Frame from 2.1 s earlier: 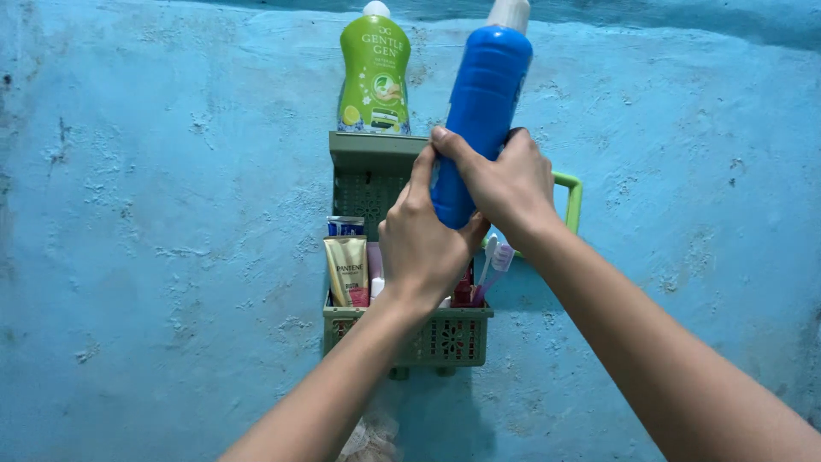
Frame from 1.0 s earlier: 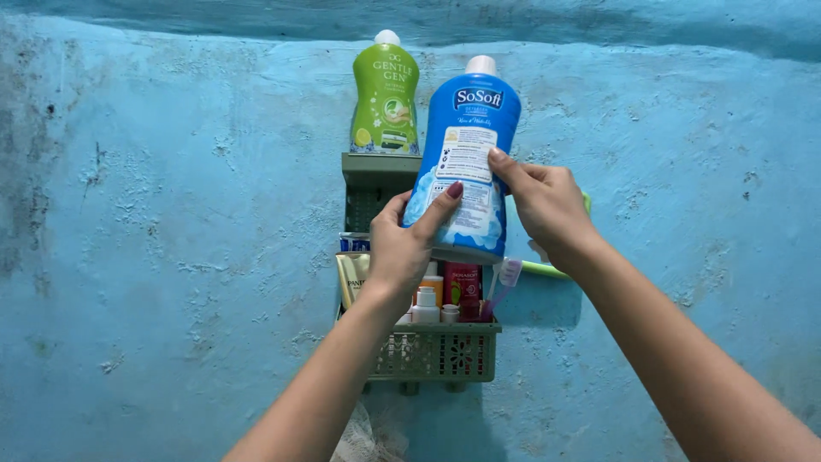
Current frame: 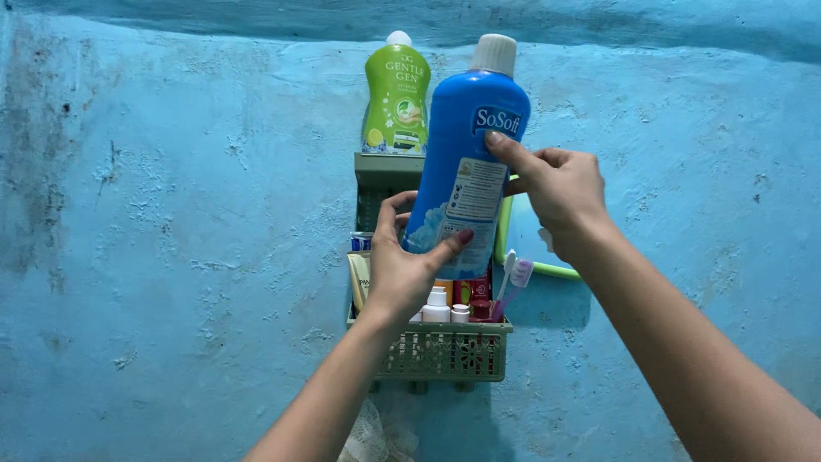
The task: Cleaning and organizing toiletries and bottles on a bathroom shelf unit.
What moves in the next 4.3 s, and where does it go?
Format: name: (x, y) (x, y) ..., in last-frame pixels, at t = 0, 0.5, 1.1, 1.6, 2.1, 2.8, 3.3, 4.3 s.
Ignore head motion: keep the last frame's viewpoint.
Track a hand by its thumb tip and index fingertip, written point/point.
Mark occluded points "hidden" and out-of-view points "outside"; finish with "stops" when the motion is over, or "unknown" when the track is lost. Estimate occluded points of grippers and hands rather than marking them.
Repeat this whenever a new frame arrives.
blue SoSoft detergent bottle: (468, 164) (460, 162) (463, 172) (461, 169) (459, 185) (459, 188) (455, 192) (452, 206)
crumpled white tissue: (545, 237) (554, 233) (565, 241) (564, 241) (559, 253) (558, 258) (553, 260) hidden
left hand: (468, 238)/(424, 198) (458, 235)/(418, 197) (457, 243)/(418, 201) (455, 241)/(418, 200) (451, 252)/(412, 209) (453, 257)/(413, 217) (449, 261)/(409, 219) (447, 275)/(409, 233)
right hand: (495, 142)/(507, 178) (494, 163)/(499, 170) (504, 178)/(506, 176) (510, 180)/(509, 175) (488, 190)/(499, 196) (485, 199)/(497, 198) (487, 196)/(491, 196) (474, 221)/(489, 215)

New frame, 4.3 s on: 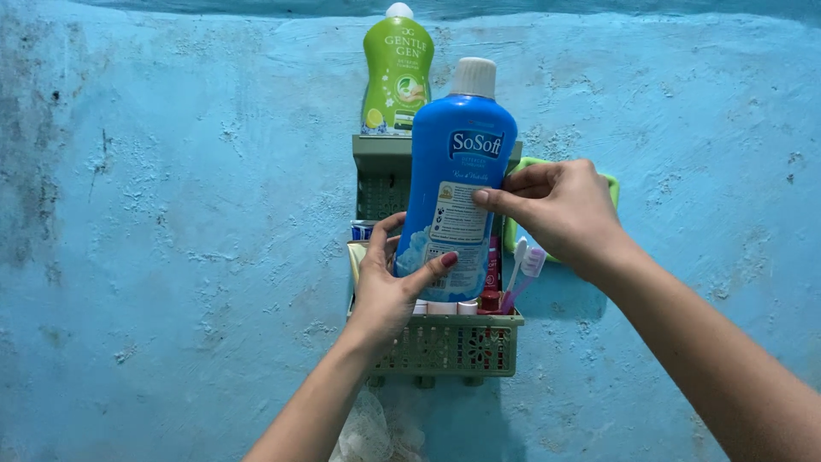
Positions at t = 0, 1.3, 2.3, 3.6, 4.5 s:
blue SoSoft detergent bottle: (458, 186) (458, 195) (460, 192) (466, 212) (473, 218)
left hand: (453, 260)/(413, 216) (458, 265)/(415, 225) (463, 265)/(420, 225) (463, 272)/(426, 236) (470, 281)/(428, 242)
right hand: (482, 202)/(498, 196) (482, 189)/(504, 195) (474, 232)/(499, 202) (475, 254)/(511, 211) (479, 260)/(519, 209)

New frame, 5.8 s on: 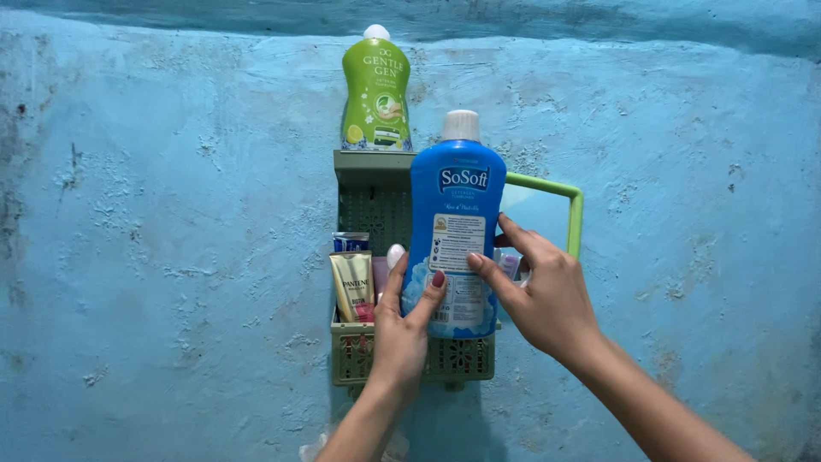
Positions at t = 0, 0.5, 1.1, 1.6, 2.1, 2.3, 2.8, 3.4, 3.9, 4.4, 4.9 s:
blue SoSoft detergent bottle: (454, 231) (453, 238) (488, 191) (492, 131) (467, 65) (473, 26) (475, 30) (449, 63) (446, 79) (451, 84) (454, 75)
crumpled white tissue: hidden hidden hidden hidden (520, 169) (517, 137) (503, 122) (506, 136) (509, 137) stops
left hand: (438, 279)/(420, 249) (449, 287)/(408, 251) (451, 257)/(439, 217) (466, 179)/(472, 167) (470, 138)/(419, 95) (457, 122)/(413, 52) (436, 90)/(423, 57) (433, 115)/(426, 119) (441, 130)/(433, 133) (441, 162)/(434, 129) (446, 188)/(430, 144)
right hand: (471, 261)/(501, 215) (448, 255)/(474, 258) (461, 190)/(473, 192) (490, 120)/(472, 128) (452, 99)/(482, 106) (456, 67)/(486, 48) (461, 57)/(494, 29) (451, 85)/(477, 80) (456, 91)/(464, 106) (454, 107)/(480, 114) (494, 130)/(506, 110)

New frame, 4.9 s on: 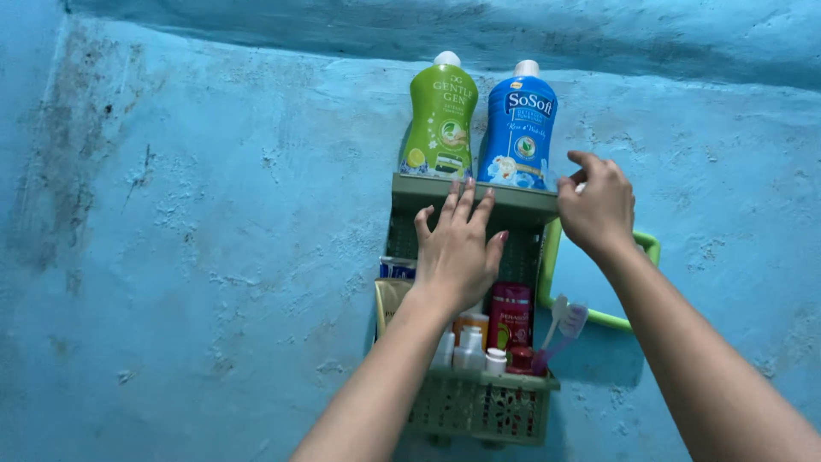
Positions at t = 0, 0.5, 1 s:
crumpled white tissue: (580, 189) (561, 278) (557, 340)
left hand: (500, 236)/(487, 189) (439, 224)/(451, 208) (397, 286)/(452, 261)
right hand: (557, 179)/(572, 159) (563, 243)/(562, 188) (563, 301)/(564, 233)

